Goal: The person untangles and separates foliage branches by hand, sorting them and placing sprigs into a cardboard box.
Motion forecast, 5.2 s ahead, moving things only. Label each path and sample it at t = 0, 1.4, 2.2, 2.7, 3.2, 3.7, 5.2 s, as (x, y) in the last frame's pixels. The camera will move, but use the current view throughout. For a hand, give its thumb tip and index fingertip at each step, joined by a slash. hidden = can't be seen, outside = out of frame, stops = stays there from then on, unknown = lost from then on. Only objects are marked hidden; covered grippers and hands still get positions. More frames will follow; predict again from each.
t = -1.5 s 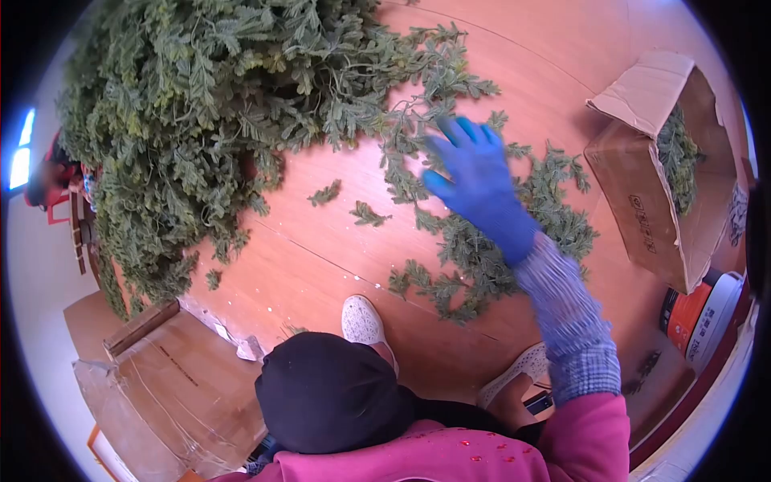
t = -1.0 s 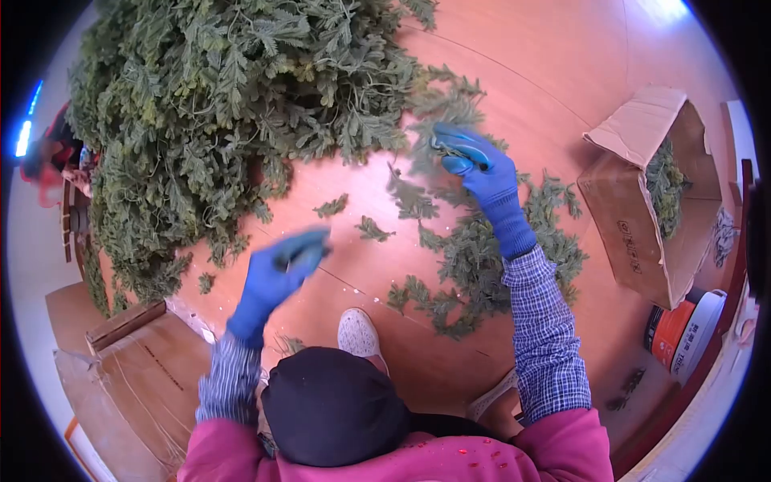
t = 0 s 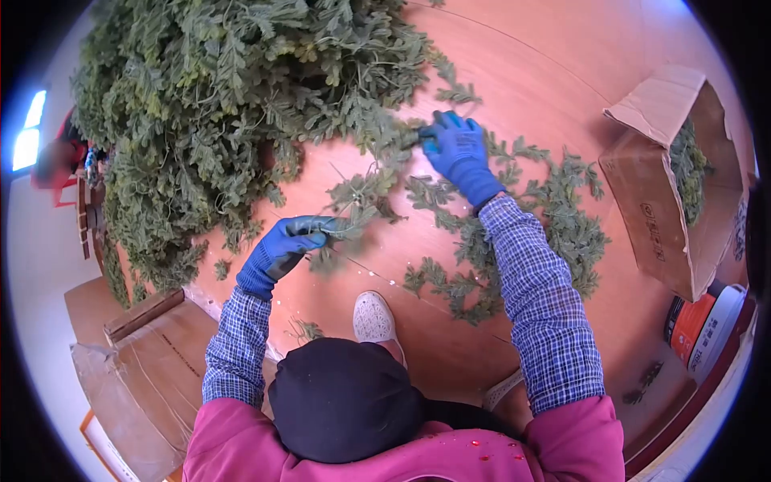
green foliage branch: (352, 211) (307, 218) (292, 211) (283, 229) (326, 234) (371, 231) (406, 239)
green foliage branch: (395, 139) (363, 140) (416, 149) (433, 99) (448, 110) stops
left hand: (319, 239)/(334, 226) (269, 208)/(288, 197) (234, 207)/(256, 188) (221, 221)/(241, 194) (282, 208)/(318, 183) (356, 226)/(386, 222) (400, 243)/(424, 249)
right hand: (428, 142)/(430, 128) (344, 193)/(337, 184) (452, 138)/(428, 137) (458, 42)/(442, 32) (354, 226)/(333, 181) (410, 217)/(387, 168) (430, 223)/(409, 151)

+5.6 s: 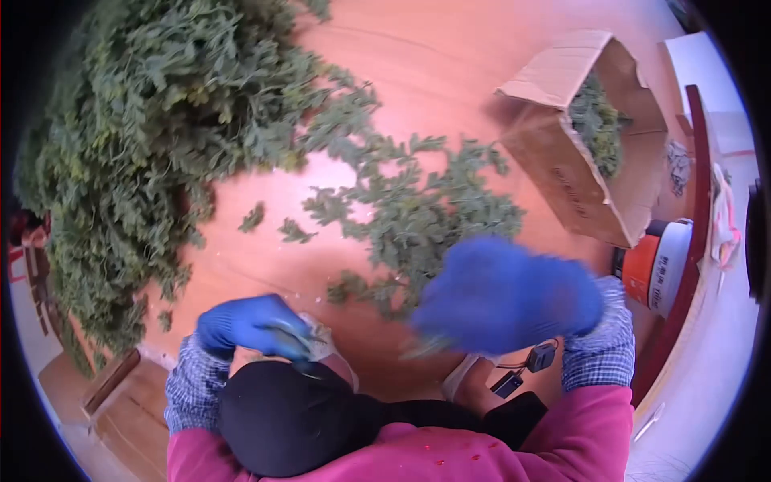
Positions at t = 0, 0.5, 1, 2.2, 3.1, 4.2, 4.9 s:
green foliage branch: (301, 343) (287, 222) (192, 285) hidden hidden hidden hidden
green foliage branch: (341, 118) (341, 118) (341, 118) (309, 186) (299, 216) (300, 209) (279, 225)
left hand: (302, 358)/(303, 363) (235, 189)/(264, 172) (186, 281)/(192, 277) (274, 140)/(296, 126) (278, 219)/(283, 179) (275, 213)/(289, 195) (253, 200)/(266, 200)
right hand: (453, 318)/(447, 307) (463, 153)/(482, 76) (388, 308)/(382, 290) (283, 122)/(281, 109) (298, 183)/(285, 166) (330, 204)/(321, 203) (330, 280)/(326, 266)

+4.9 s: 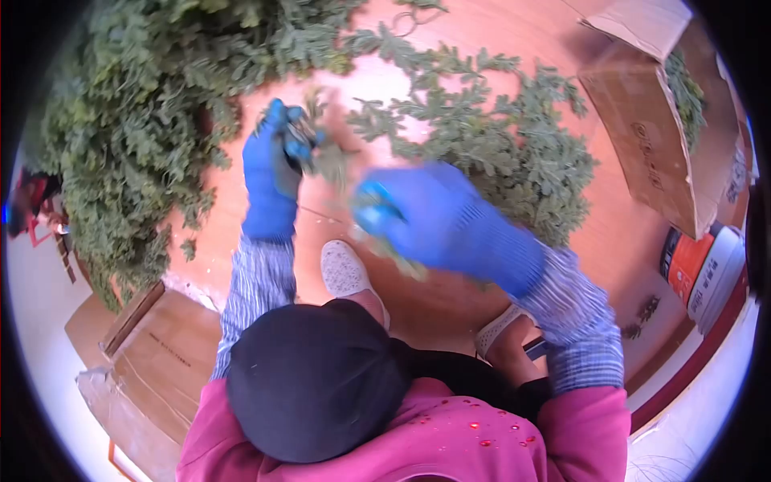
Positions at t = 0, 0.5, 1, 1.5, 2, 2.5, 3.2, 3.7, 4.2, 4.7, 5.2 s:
green foliage branch: (316, 142) (332, 162) (308, 172) hidden hidden hidden hidden hidden hidden hidden hidden
green branch with looped stem: (404, 22) (404, 22) (404, 22) (404, 22) (404, 22) (404, 22) (414, 12) (409, 68) (358, 81) (356, 116) (356, 111)
small pile of loose green sprigs: (506, 151) (506, 151) (506, 151) (506, 151) (486, 174) (480, 178) (466, 175) (463, 195) stops
left hand: (279, 107)/(297, 108) (261, 116)/(301, 135) (261, 134)/(275, 152) (295, 291)/(299, 288) (287, 338)/(283, 335) (396, 77)/(399, 51) (396, 179)/(401, 142) (403, 53)/(402, 33) (347, 70)/(373, 63) (346, 116)/(353, 124) (356, 127)/(370, 103)
right hand: (373, 207)/(369, 189) (373, 165)/(333, 48) (338, 217)/(340, 204) unknown

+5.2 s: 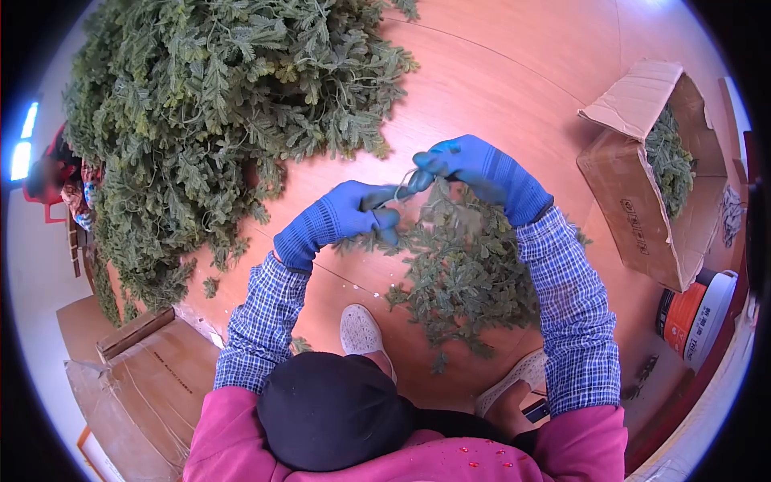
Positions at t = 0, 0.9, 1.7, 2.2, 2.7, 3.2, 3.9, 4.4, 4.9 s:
green branch with looped stem: (407, 207) (387, 222) (394, 218) (393, 257) (331, 301) (394, 203) (265, 250) hidden hidden
small pile of loose green sprigs: (467, 271) (467, 271) (467, 271) (467, 271) (467, 271) (467, 271) (467, 271) (475, 254) (461, 258)
left hand: (398, 213)/(408, 194) (357, 160)/(404, 164) (362, 185)/(407, 189) (396, 233)/(416, 238) (354, 265)/(356, 293) (380, 192)/(416, 186) (266, 261)/(280, 245) (305, 414)/(305, 409) (383, 228)/(368, 192)
right hand: (425, 156)/(417, 174) (412, 190)/(395, 183) (430, 192)/(425, 182) (438, 240)/(412, 160) (523, 308)/(527, 284) (397, 249)/(396, 205) (715, 180)/(721, 162) (543, 269)/(556, 222) (524, 227)/(534, 188)

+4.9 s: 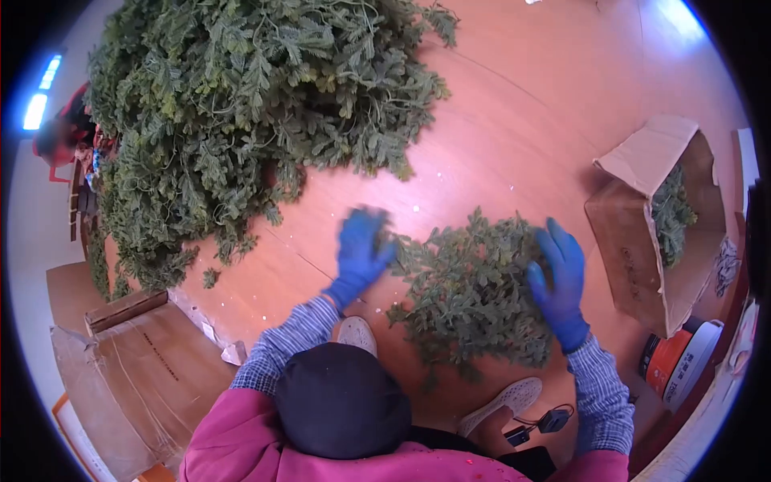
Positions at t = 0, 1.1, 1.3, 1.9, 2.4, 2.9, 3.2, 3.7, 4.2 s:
green foliage branch: (383, 147) (415, 169) (385, 144) (365, 207) (375, 256) (384, 280) (380, 294) (337, 284) (349, 254)
small pile of loose green sprigs: (472, 289) (495, 305) stops
left hand: (396, 248)/(386, 211) (400, 185)/(409, 165) (364, 156)/(371, 151) (318, 212)/(359, 189) (353, 271)/(374, 270) (348, 296)/(362, 307) (363, 265)/(367, 301) (293, 236)/(304, 286) (307, 198)/(317, 239)
right hand: (531, 266)/(545, 232) (482, 195)/(480, 185) (478, 197)/(484, 166) (465, 198)/(463, 171) (427, 216)/(426, 165) (428, 307)/(397, 200) (407, 264)/(388, 228) (595, 267)/(593, 244) (491, 227)/(488, 158)

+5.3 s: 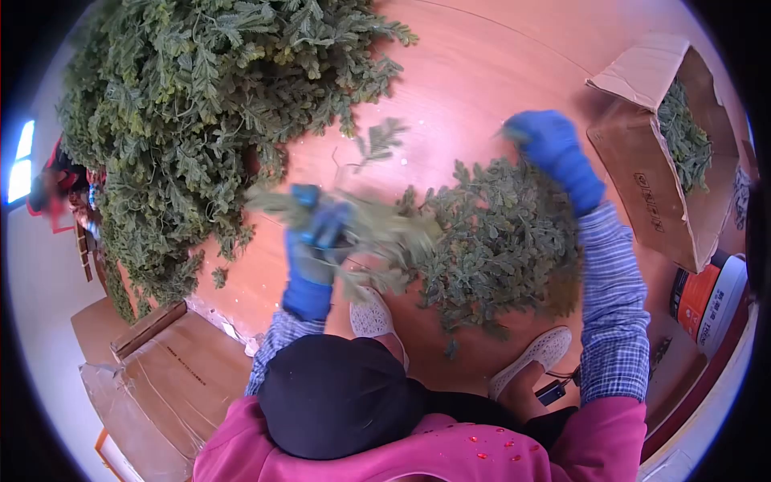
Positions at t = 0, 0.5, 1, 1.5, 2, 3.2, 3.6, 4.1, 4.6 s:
green foliage branch: (349, 223) (301, 205) (308, 209) (378, 183) (372, 209) (369, 216) (370, 219) (372, 233) (396, 235)
small green sprig: (516, 134) (433, 145) (421, 198) (494, 139) (589, 130) hidden hidden hidden hidden
left hand: (309, 203)/(303, 200) (252, 185)/(246, 205) (250, 173)/(241, 204) (322, 182)/(323, 162) (325, 192)/(332, 168) (322, 184)/(350, 174) (330, 186)/(361, 174) (327, 177)/(352, 186) (343, 183)/(362, 183)
right hand: (511, 128)/(506, 126) (429, 166)/(405, 139) (414, 225)/(404, 216) (479, 163)/(467, 155) (571, 130)/(570, 99) (421, 226)/(408, 203) (402, 264)/(391, 177) (401, 254)/(381, 221) (423, 250)/(406, 249)

